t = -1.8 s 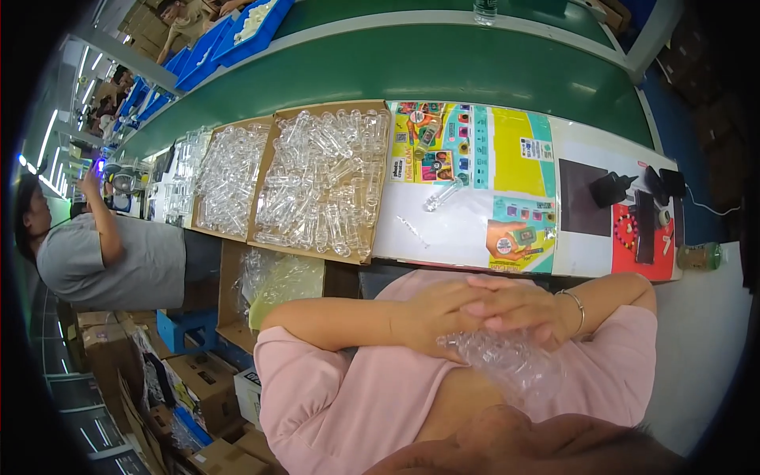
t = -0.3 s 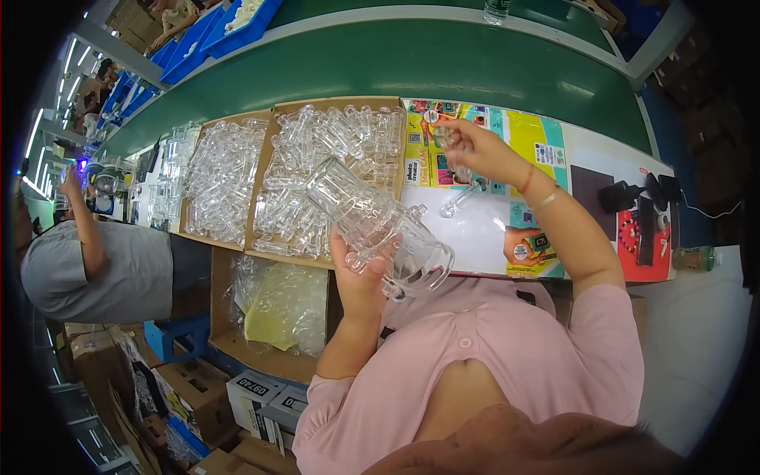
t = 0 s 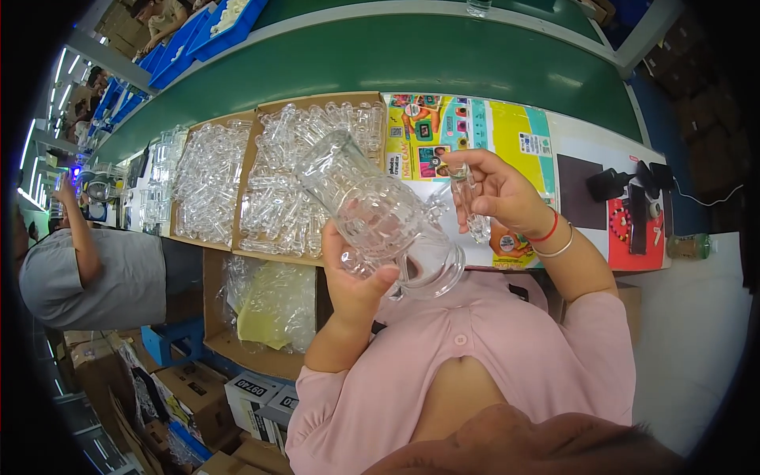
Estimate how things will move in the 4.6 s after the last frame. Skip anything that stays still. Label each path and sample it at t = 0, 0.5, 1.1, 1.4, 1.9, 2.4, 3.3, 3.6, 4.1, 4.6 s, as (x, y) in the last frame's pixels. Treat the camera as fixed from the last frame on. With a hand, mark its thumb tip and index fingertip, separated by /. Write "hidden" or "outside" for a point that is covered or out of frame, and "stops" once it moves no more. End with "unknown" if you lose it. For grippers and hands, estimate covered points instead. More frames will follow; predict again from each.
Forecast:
clear plastic figure body: (380, 216) (392, 232) (414, 229) (442, 233) (482, 241) (489, 241) (496, 348) (444, 450) hidden hidden
small clear plastic arm piece: (469, 202) (498, 156) (501, 180) (506, 217) (500, 235) (497, 240) (500, 279) hidden hidden hidden
left hand: (391, 271)/(349, 201) (397, 282)/(355, 215) (413, 272)/(372, 213) (438, 277)/(389, 207) (456, 284)/(403, 211) (454, 287)/(406, 219) (451, 298)/(435, 240) (430, 310)/(431, 244) (425, 392)/(452, 340) (366, 404)/(367, 351)
right hand: (472, 204)/(442, 156) (506, 159)/(514, 144) (497, 191)/(497, 173) (522, 184)/(479, 185) (519, 210)/(473, 206) (510, 231)/(477, 209) (473, 210)/(437, 227) (456, 266)/(436, 238) (426, 368)/(385, 345) (349, 367)/(307, 351)

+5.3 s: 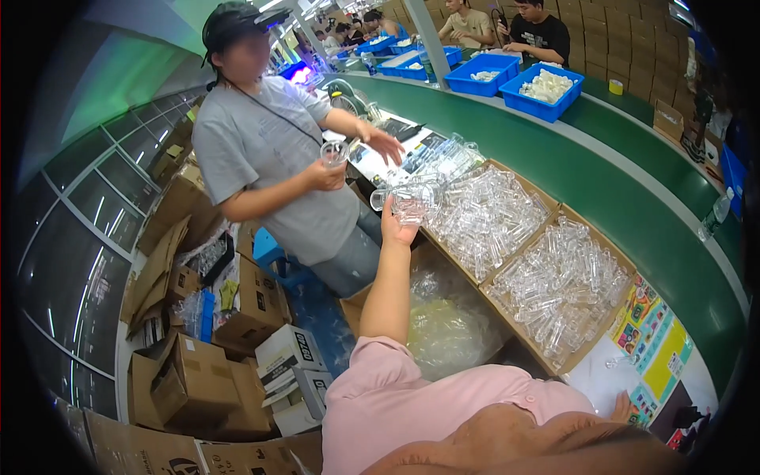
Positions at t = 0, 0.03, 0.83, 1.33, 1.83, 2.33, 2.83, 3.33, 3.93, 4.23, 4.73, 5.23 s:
clear plastic figure body: (410, 199) (411, 196) (315, 68) stops
left hand: (388, 194)/(404, 187) (390, 193)/(405, 185) (364, 366)/(302, 356) outside unknown
right hand: (603, 413)/(620, 395) (604, 413)/(622, 395) (595, 414)/(612, 398) (658, 408)/(668, 394) (599, 397)/(616, 375) (570, 399)/(567, 386) (565, 385)/(552, 378) (651, 336)/(648, 326) (642, 334)/(648, 322) (632, 340)/(637, 328) (635, 336)/(633, 325) (627, 338)/(620, 333)

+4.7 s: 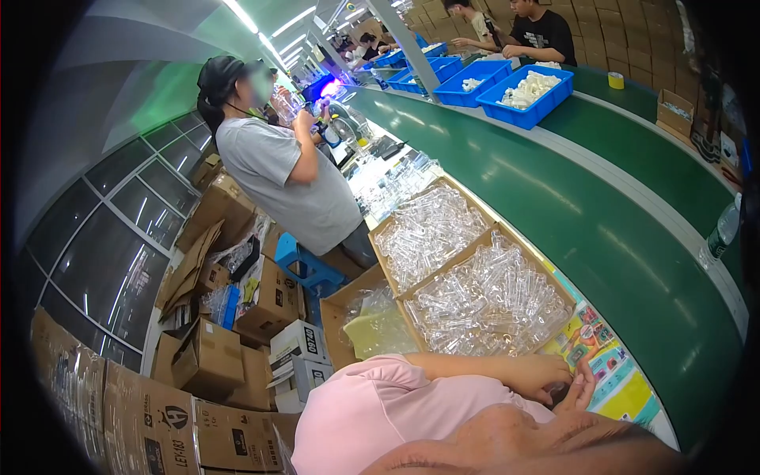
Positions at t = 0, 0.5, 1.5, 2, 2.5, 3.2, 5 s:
left hand: (544, 404)/(565, 383) (546, 401)/(553, 392) (538, 406)/(551, 397) (543, 399)/(549, 392) (556, 391)/(564, 384) (565, 382)/(578, 384) (560, 358)/(577, 355)
right hand: (581, 378)/(584, 364) (571, 379)/(567, 371) (572, 376)/(565, 367) (574, 380)/(572, 374) (588, 381)/(592, 371) (579, 378)/(576, 368) (585, 381)/(597, 370)

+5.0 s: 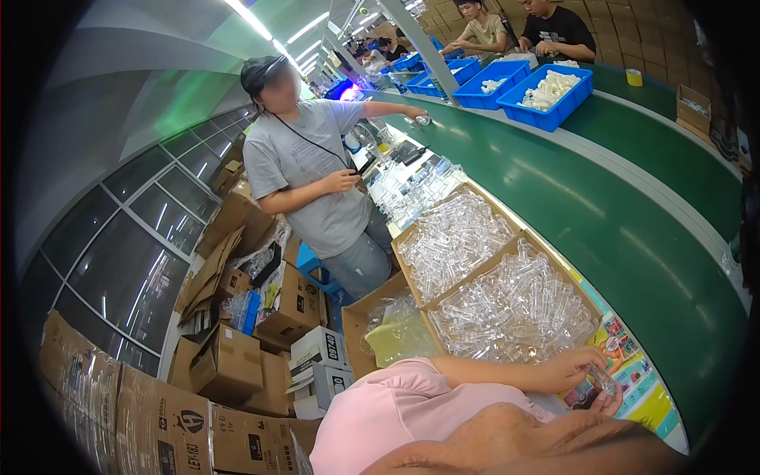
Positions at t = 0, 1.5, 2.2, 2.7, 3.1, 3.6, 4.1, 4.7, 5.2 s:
left hand: (583, 371)/(601, 368) (585, 389)/(600, 380) stops
right hand: (607, 394)/(619, 381) (605, 395)/(616, 382) (605, 397)/(608, 386) (606, 398)/(602, 391) stops

